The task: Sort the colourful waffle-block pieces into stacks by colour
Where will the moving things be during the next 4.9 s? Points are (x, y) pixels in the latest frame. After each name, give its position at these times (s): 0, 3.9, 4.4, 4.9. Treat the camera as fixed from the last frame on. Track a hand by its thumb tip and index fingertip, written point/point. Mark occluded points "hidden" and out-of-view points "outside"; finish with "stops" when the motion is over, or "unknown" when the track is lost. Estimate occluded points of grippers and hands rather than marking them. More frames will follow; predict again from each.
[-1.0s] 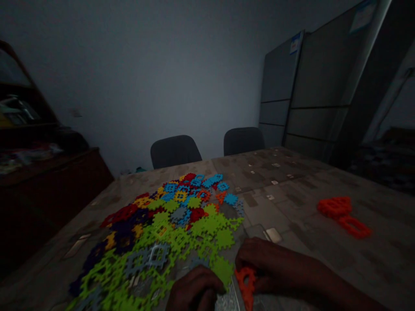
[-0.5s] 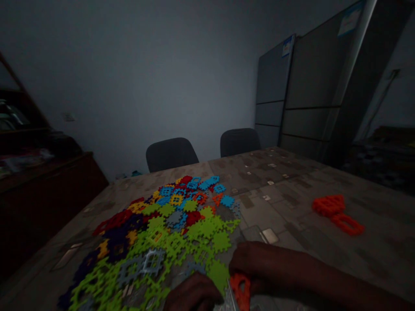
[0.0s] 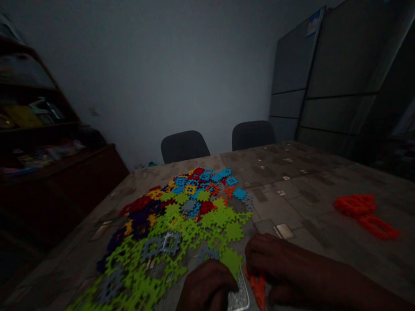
stack of orange triangular waffle pieces: (257, 289) (361, 194) stops

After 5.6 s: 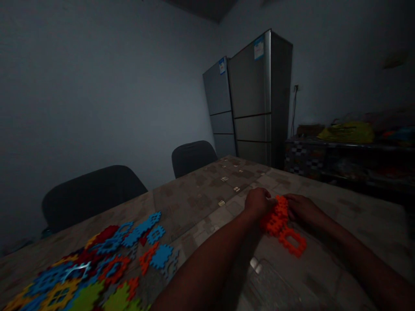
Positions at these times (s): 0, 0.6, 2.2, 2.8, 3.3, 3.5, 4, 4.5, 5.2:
left hand: (276, 199)/(271, 198) (287, 205)/(283, 202) (278, 202)/(274, 200) (278, 198)/(273, 197) (274, 203)/(271, 202) (276, 206)/(272, 204) (274, 206)/(270, 203) (275, 200)/(271, 199) (277, 203)/(275, 204)

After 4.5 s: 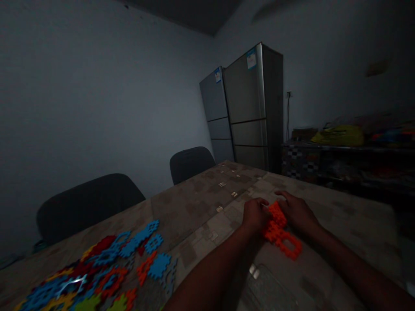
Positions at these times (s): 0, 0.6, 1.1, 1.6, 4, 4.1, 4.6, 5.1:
left hand: (272, 204)/(268, 203) (274, 207)/(272, 208) (278, 215)/(276, 209) (279, 214)/(276, 209) unknown
right hand: (279, 199)/(273, 195) (269, 205)/(273, 209) (284, 213)/(273, 205) (280, 213)/(273, 210) (271, 233)/(250, 217) (271, 224)/(253, 209) (292, 216)/(268, 200) (286, 213)/(265, 204)

